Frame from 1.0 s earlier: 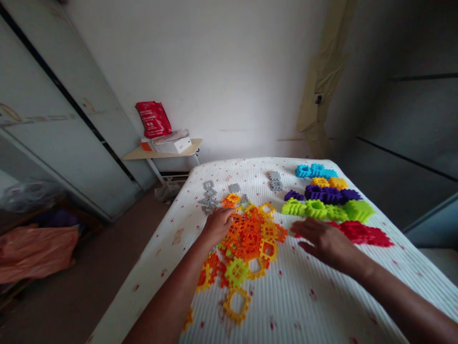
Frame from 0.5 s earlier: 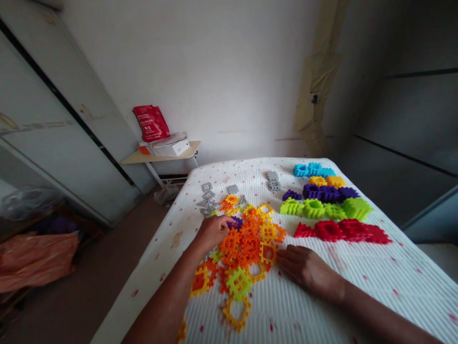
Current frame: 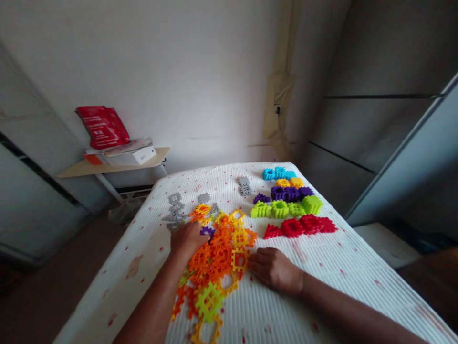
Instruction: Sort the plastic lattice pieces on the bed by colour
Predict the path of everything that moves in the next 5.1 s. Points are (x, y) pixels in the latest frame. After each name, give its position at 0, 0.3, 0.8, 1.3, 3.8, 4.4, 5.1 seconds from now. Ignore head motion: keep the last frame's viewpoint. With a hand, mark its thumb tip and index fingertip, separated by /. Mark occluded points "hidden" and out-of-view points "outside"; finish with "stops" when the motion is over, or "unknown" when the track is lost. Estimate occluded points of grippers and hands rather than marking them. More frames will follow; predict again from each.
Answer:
heap of orange, yellow and green lattice pieces: (217, 260) (217, 260) (217, 260) (217, 260) (217, 260) (213, 263) (204, 256)
left hand: (210, 235)/(201, 237) (208, 233)/(201, 234) (207, 228)/(203, 229) (203, 224)/(205, 220) unknown
right hand: (252, 272)/(254, 274) (252, 271)/(256, 273) (252, 270)/(255, 273) (253, 268)/(253, 272) (298, 194)/(289, 184) (251, 283)/(243, 255) (212, 270)/(209, 244)

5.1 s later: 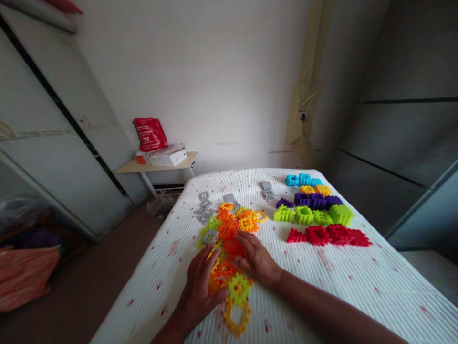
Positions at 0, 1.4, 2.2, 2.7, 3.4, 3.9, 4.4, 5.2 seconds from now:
grey square lattice piece: (228, 199) (227, 197) (264, 181) (266, 183) hidden hidden hidden hidden
grey square lattice piece: (204, 196) (204, 196) (204, 196) (204, 196) (215, 188) (216, 188) (213, 195) (211, 197)
left hand: (223, 288)/(217, 253) (205, 204)/(208, 205) (205, 204)/(207, 205) (204, 204)/(207, 205) (214, 197)/(215, 192) (216, 195)/(216, 194) (208, 204)/(206, 203) (206, 209)/(204, 207)
right hand: (238, 260)/(235, 238) (232, 202)/(229, 195) (268, 184)/(261, 174) (270, 187)/(262, 178) (255, 214)/(248, 210) (252, 228)/(249, 228) (271, 189)/(267, 190) (273, 194)/(269, 194)

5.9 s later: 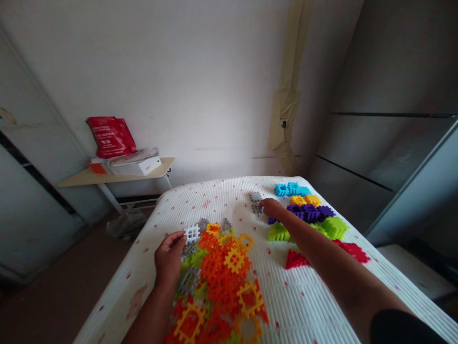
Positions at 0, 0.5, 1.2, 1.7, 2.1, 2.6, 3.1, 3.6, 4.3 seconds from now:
grey square lattice piece: (192, 233) (198, 232) (205, 232) (255, 197) (256, 198) (256, 199) hidden hidden hidden
grey square lattice piece: (203, 225) (203, 225) (203, 225) (203, 225) (203, 225) (203, 225) (203, 225) (198, 229) (220, 204)
left hand: (185, 237)/(183, 234) (193, 236)/(187, 231) (204, 237)/(196, 227) (198, 236)/(192, 229) (197, 236)/(192, 230) (196, 236)/(192, 231) (189, 242)/(188, 236) (186, 245)/(186, 235) (187, 245)/(190, 240)
right hand: (264, 209)/(259, 209) (246, 212)/(241, 207) (220, 237)/(213, 224) (264, 211)/(257, 201) (264, 212)/(257, 204) (263, 210)/(261, 207) (252, 210)/(249, 207) (197, 232)/(202, 220) (224, 212)/(217, 195)

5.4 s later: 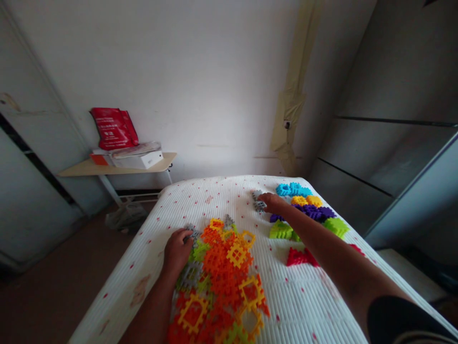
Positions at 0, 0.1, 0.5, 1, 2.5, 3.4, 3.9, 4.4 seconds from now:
grey triangular lattice piece: (193, 233) (193, 233) (193, 233) (193, 233) (189, 235) (203, 229) (214, 234) (223, 228)
left hand: (190, 238)/(193, 234) (190, 238)/(193, 234) (190, 238)/(193, 233) (190, 238)/(193, 234) (189, 232)/(182, 219) (201, 233)/(193, 233) (213, 238)/(206, 240) (216, 235)/(212, 232)
right hand: (266, 208)/(258, 200) (265, 209)/(258, 201) (253, 206)/(253, 197) (253, 205)/(252, 191) (207, 256)/(212, 252) (215, 248)/(217, 248) (221, 236)/(220, 236) (233, 228)/(229, 224)

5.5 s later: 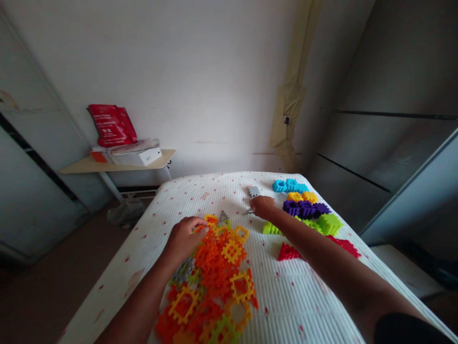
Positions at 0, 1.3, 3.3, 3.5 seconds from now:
left hand: (206, 229)/(208, 226) (242, 224)/(247, 216) (246, 205)/(243, 197) (244, 208)/(243, 192)

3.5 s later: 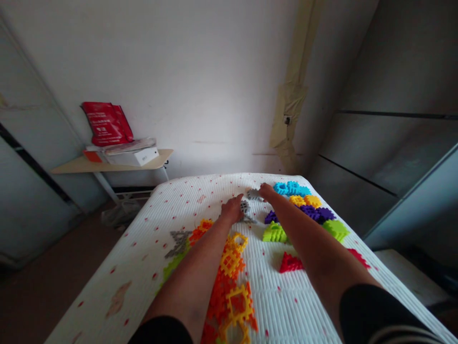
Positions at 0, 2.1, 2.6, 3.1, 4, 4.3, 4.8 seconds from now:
left hand: (243, 213)/(242, 195) (242, 213)/(244, 189) (244, 212)/(243, 188) (232, 212)/(234, 185) (139, 282)/(146, 273) (134, 283)/(140, 273) (140, 283)/(147, 273)
right hand: (256, 192)/(258, 190) (242, 193)/(245, 191) unknown

